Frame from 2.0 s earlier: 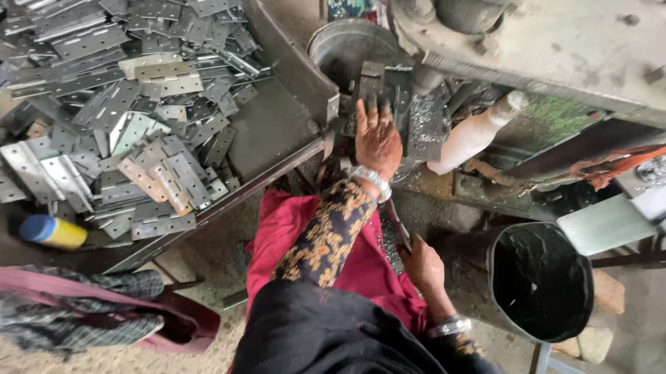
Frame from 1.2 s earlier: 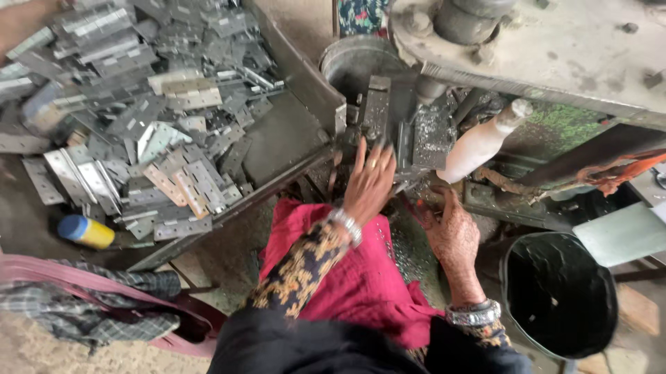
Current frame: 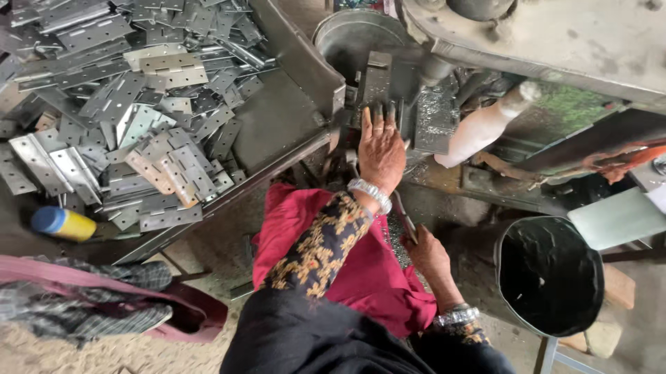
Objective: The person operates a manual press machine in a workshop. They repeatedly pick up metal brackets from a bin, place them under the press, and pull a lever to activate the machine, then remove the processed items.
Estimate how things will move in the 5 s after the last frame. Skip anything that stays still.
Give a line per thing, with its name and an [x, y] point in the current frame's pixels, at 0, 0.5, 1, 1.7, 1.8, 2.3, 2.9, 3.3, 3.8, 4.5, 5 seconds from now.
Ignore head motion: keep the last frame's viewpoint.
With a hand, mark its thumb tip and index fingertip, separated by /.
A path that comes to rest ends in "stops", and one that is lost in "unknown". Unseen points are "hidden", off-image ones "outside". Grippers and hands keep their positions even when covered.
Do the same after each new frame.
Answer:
metal press lever: [407, 224] [406, 216] [417, 210] [408, 216] [405, 211] [416, 197] [411, 190] [411, 195] [406, 190] [410, 198] [406, 217]
steel hinge with holes: [398, 109] [398, 101] [399, 95] [391, 89] [375, 111] hidden hidden hidden hidden hidden hidden
steel hinge with holes: hidden hidden hidden hidden hidden hidden hidden [213, 117] [332, 69] [398, 110] [395, 105]
left hand: [410, 137]/[392, 119] [400, 127]/[394, 110] [402, 130]/[392, 114] [399, 115]/[393, 102] [389, 127]/[388, 121] [222, 165]/[180, 153] [235, 154]/[214, 136] [242, 137]/[238, 133] [333, 93]/[344, 70] [411, 162]/[408, 137] [407, 136]/[393, 114]
right hand: [401, 235]/[416, 231] [404, 235]/[416, 227] [411, 223]/[422, 213] [403, 239]/[413, 227] [411, 230]/[424, 214] [427, 185]/[442, 181] [423, 188]/[435, 173] [419, 185]/[436, 171] [417, 196]/[424, 183] [414, 199]/[426, 188] [407, 224]/[424, 222]

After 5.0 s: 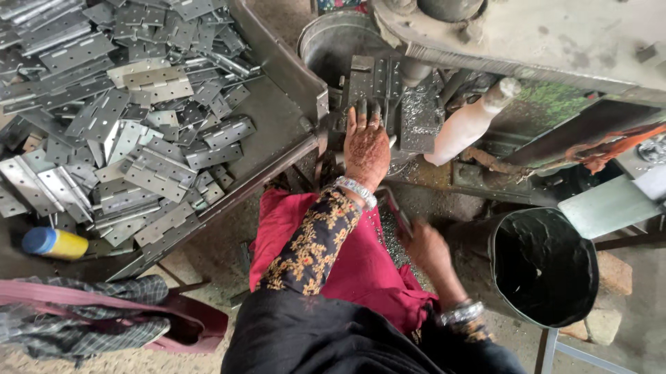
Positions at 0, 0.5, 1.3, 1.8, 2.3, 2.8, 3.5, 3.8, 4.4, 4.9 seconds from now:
metal press lever: [399, 215] [400, 215] [396, 202] [395, 196] [399, 202] [401, 204] [397, 217] [398, 220] [400, 211] [400, 199]
steel hinge with holes: [381, 106] [381, 113] [382, 88] [376, 135] [382, 108] [385, 110] [381, 106] [383, 100] [369, 90] hidden
left hand: [394, 136]/[379, 115] [393, 145]/[380, 127] [387, 116]/[382, 107] [383, 170]/[376, 143] [388, 145]/[381, 142] [401, 133]/[379, 119] [389, 135]/[381, 115] [390, 122]/[382, 106] [389, 106]/[382, 88] [253, 134]/[231, 118]
right hand: [400, 222]/[417, 220] [398, 229]/[415, 227] [400, 221]/[416, 219] [395, 211]/[411, 200] [394, 214]/[412, 204] [398, 220]/[414, 207] [393, 230]/[408, 228] [397, 229]/[406, 221] [393, 226]/[409, 224] [403, 213]/[423, 204]

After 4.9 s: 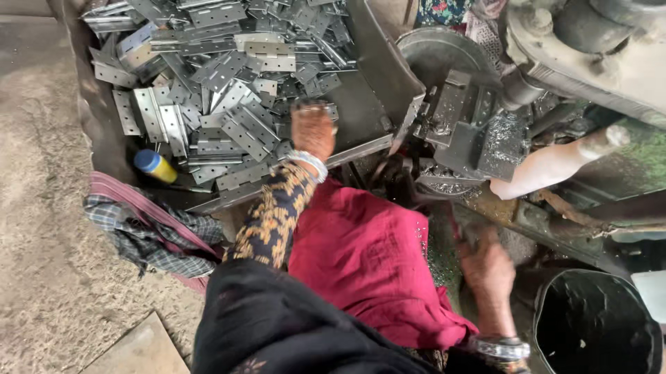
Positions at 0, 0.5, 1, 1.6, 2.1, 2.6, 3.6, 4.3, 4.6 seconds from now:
metal press lever: [456, 223] [464, 217] [460, 214] [458, 215] [460, 216] [460, 224] [452, 230] [453, 240] [467, 225]
steel hinge with holes: [317, 110] [324, 114] [405, 78] [425, 85] [446, 136] [459, 138] [472, 112] [473, 116] [463, 170]
left hand: [335, 123]/[320, 104] [327, 122]/[324, 123] [390, 88]/[388, 80] [405, 84]/[402, 80] [438, 126]/[424, 120] [466, 171]/[446, 166] [465, 144]/[460, 138] [471, 139]/[467, 124] [452, 187]/[456, 178]
right hand: [456, 237]/[478, 235] [477, 225]/[484, 211] [471, 217]/[484, 211] [470, 218]/[485, 214] [469, 222]/[484, 215] [458, 233]/[478, 220] [452, 246]/[465, 242] [448, 262]/[465, 263] [471, 246]/[488, 246]

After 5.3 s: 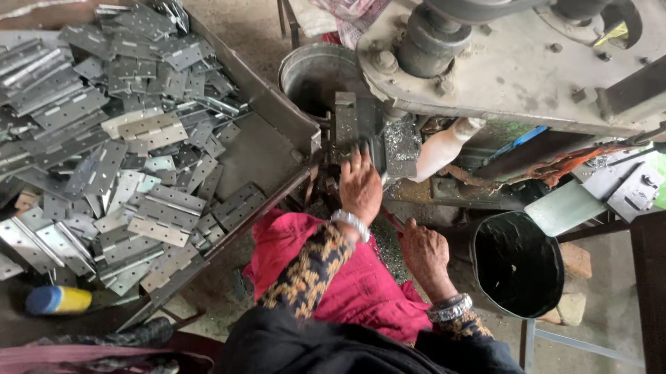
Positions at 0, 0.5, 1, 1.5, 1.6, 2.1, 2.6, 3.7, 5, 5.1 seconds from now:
metal press lever: [393, 220] [382, 230] [389, 220] [382, 225] [381, 233] [380, 215] [383, 216] hidden [383, 224] [385, 221]
steel hinge with holes: [370, 148] [359, 149] [360, 126] [361, 119] [360, 118] hidden hidden hidden hidden hidden
steel hinge with holes: [238, 206] [238, 206] [238, 206] [238, 206] [238, 206] [218, 196] [245, 189] hidden [373, 148] [372, 145]
left hand: [380, 177]/[368, 167] [371, 165]/[359, 153] [366, 153]/[360, 144] [365, 141]/[356, 133] [368, 143]/[360, 136] [235, 189]/[228, 170] [242, 185]/[237, 176] unknown
right hand: [401, 235]/[413, 233] [384, 242]/[397, 243] [384, 239]/[395, 234] [384, 237]/[398, 236] [382, 246]/[395, 245] [393, 222]/[405, 201] [392, 226]/[397, 212] [382, 246]/[392, 236] [389, 235]/[400, 232] [388, 236]/[400, 232]

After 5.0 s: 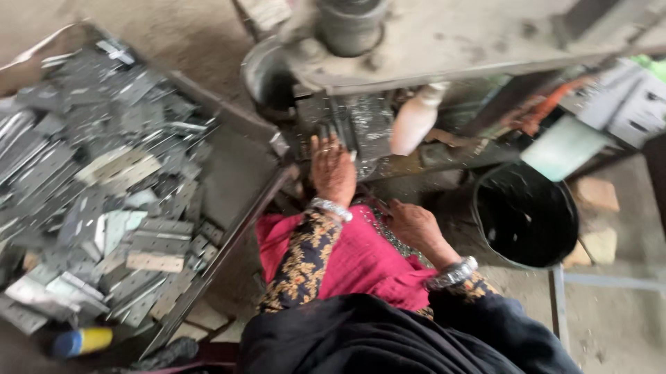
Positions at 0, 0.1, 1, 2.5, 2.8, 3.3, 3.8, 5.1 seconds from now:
steel hinge with holes: [339, 137] [339, 134] [335, 120] [334, 122] [334, 118] [337, 128] [335, 122] [332, 116]
left hand: [353, 151]/[337, 138] [354, 149]/[337, 136] [352, 145]/[337, 134] [349, 156]/[342, 142] [352, 144]/[342, 142] [353, 150]/[337, 139] [350, 143]/[336, 129] [343, 136]/[334, 122]
right hand: [387, 216]/[398, 211] [386, 218]/[398, 211] [382, 218]/[396, 219] [383, 193]/[388, 182] [381, 197]/[389, 182] [382, 215]/[394, 206] [380, 221]/[398, 217] [381, 222]/[392, 213]

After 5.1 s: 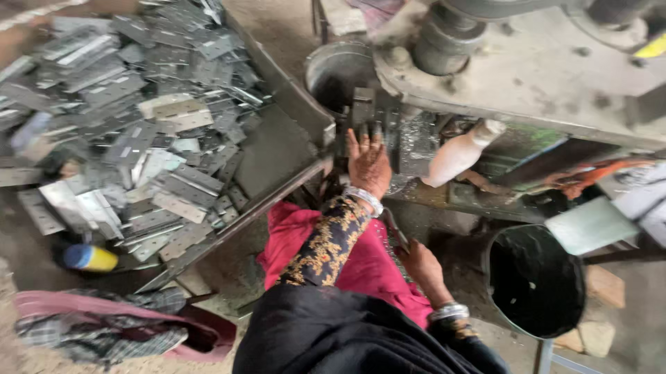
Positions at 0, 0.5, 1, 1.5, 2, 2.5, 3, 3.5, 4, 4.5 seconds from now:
metal press lever: [396, 232] [398, 232] [401, 212] [401, 210] [401, 212] [396, 207] [397, 206] [400, 208] [407, 213] [395, 238]
steel hinge with holes: [186, 192] [186, 192] [186, 192] [187, 187] [266, 152] stops
steel hinge with holes: hidden hidden hidden hidden hidden hidden [242, 170] [267, 165] [383, 150] [382, 141]
left hand: [386, 151]/[380, 136] [384, 151]/[382, 136] [234, 163]/[216, 151] [228, 187]/[190, 169] [252, 178]/[231, 161] [236, 156]/[235, 148] [237, 176]/[235, 151] [265, 171]/[256, 159] [389, 184]/[386, 163] [389, 169]/[375, 153]
right hand: [394, 244]/[405, 239] [395, 245]/[407, 238] [413, 200]/[423, 193] [416, 203]/[423, 200] [412, 202]/[420, 199] [409, 205]/[416, 201] [407, 204]/[415, 203] [408, 210]/[418, 204] [408, 215]/[417, 204] [395, 247]/[406, 245]

